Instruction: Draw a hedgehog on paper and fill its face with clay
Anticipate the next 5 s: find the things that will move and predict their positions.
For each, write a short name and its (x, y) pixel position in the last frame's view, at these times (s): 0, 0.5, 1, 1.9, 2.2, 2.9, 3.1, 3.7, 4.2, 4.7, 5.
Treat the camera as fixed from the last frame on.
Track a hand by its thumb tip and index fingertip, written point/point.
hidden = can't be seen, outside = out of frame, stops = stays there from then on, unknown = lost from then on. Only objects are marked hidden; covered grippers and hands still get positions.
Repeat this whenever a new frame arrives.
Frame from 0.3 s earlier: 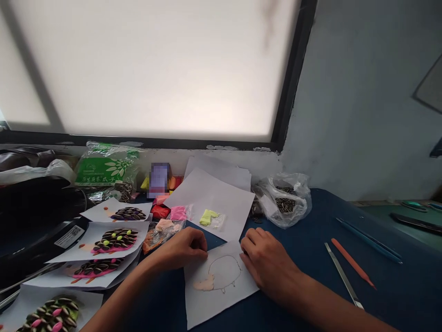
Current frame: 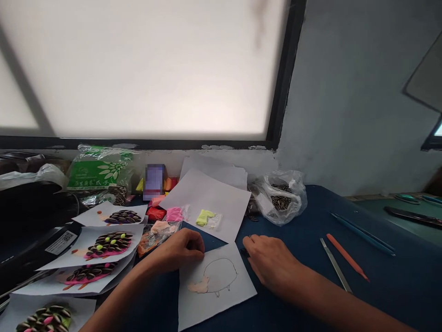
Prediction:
left hand: (202, 257)/(202, 259) (199, 230)/(202, 228) (203, 220)/(202, 213) (206, 210)/(201, 213) (208, 213)/(206, 211) (209, 214)/(204, 216) (209, 215)/(203, 217) (212, 218)/(202, 218) (212, 216)/(207, 219) (212, 216)/(211, 211) (211, 223)/(211, 209)
right hand: (257, 258)/(251, 260) (243, 259)/(242, 264) (235, 235)/(234, 243) (214, 212)/(213, 221) (213, 217)/(213, 222) (210, 217)/(214, 223) (210, 217)/(214, 224) (208, 222)/(212, 226) (210, 226)/(213, 227) (214, 224)/(212, 223) (215, 224)/(213, 222)

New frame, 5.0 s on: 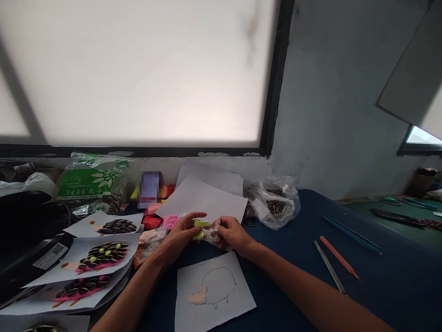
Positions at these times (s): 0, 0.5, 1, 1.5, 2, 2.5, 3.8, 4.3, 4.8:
left hand: (208, 228)/(209, 215) (206, 217)/(204, 222) (206, 224)/(204, 217) (209, 221)/(207, 216) (212, 220)/(205, 227) (211, 225)/(206, 222) (209, 224)/(202, 220) (210, 224)/(200, 219) (209, 217)/(204, 219)
right hand: (212, 229)/(210, 228) (211, 229)/(207, 223) (213, 229)/(209, 223) (209, 228)/(208, 225) (216, 222)/(222, 223) (215, 224)/(211, 226) (213, 220)/(209, 216) (211, 224)/(214, 227) (218, 223)/(208, 219)

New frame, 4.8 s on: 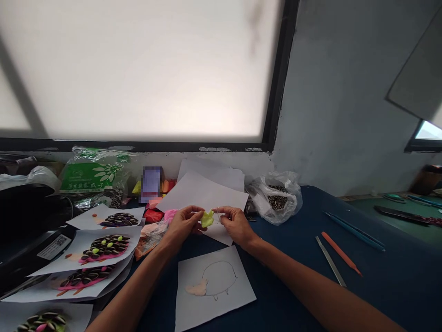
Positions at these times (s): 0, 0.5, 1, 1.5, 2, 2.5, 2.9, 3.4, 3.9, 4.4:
yellow-green clay in clear wrapper: (209, 220) (206, 227) (204, 230) (203, 230) (203, 230) (204, 228) (206, 228) (205, 227) (204, 227) (207, 221)
left hand: (211, 211)/(206, 213) (211, 214)/(207, 220) (209, 215)/(202, 223) (210, 212)/(202, 222) (210, 212)/(204, 220) (209, 210)/(205, 212) (209, 215)/(207, 220) (212, 215)/(208, 221) (213, 213)/(206, 217) (211, 226)/(205, 215)
right hand: (220, 218)/(209, 214) (217, 223)/(204, 222) (217, 223)/(202, 222) (216, 224)/(202, 224) (215, 228)/(200, 223) (218, 227)/(203, 224) (219, 230)/(203, 222) (218, 230)/(212, 226) (208, 222)/(205, 226) (211, 221)/(208, 219)

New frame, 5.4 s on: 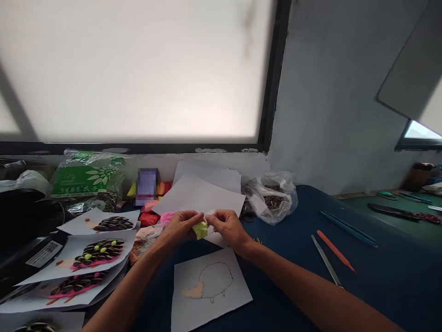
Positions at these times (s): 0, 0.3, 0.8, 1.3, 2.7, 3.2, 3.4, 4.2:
yellow-green clay in clear wrapper: (202, 228) (200, 231) (198, 229) (201, 231) (199, 233) (201, 216) (203, 215) (203, 229)
left hand: (210, 213)/(205, 224) (208, 214)/(200, 222) (208, 213)/(202, 223) (209, 216)/(203, 226) (209, 210)/(203, 220) (208, 210)/(208, 210) (211, 215)/(212, 214) (209, 209)/(202, 221)
right hand: (205, 215)/(211, 226) (201, 224)/(201, 231) (200, 225)/(198, 226) (202, 230)/(207, 230) (199, 225)/(202, 233) (202, 214)/(196, 211) (204, 211)/(198, 209) (202, 221)/(202, 228)

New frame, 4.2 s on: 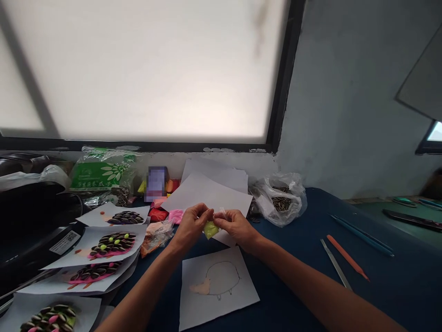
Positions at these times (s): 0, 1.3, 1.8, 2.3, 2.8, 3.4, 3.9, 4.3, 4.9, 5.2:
left hand: (217, 209)/(210, 220) (216, 207)/(208, 216) (220, 212)/(218, 214) (216, 213)/(211, 216) (216, 213)/(209, 220) (212, 211)/(204, 220) (213, 209)/(204, 223) (213, 208)/(206, 222) (212, 207)/(209, 220) (210, 204)/(209, 217)

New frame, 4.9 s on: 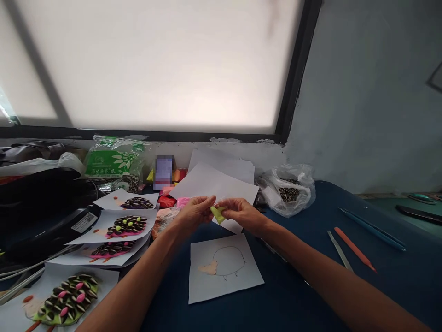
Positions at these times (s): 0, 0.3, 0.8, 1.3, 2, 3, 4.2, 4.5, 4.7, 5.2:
yellow-green clay in clear wrapper: (218, 213) (218, 211) (220, 212) (219, 209) (223, 203) (219, 204) (219, 207) (222, 206) (222, 209) (222, 212)
left hand: (220, 196)/(216, 208) (218, 192)/(216, 206) (222, 196)/(210, 209) (222, 195)/(221, 204) (227, 209)/(225, 201) (217, 193)/(217, 197) (224, 195)/(219, 203) (226, 197)/(223, 204) (225, 197)/(222, 204) (224, 196)/(214, 212)
right hand: (221, 215)/(214, 212) (224, 212)/(216, 207) (223, 214)/(213, 209) (224, 213)/(211, 207) (221, 211)/(215, 205) (216, 208)/(212, 193) (219, 204)/(212, 199) (218, 210)/(213, 202) (217, 213)/(217, 209) (217, 212)/(216, 214)

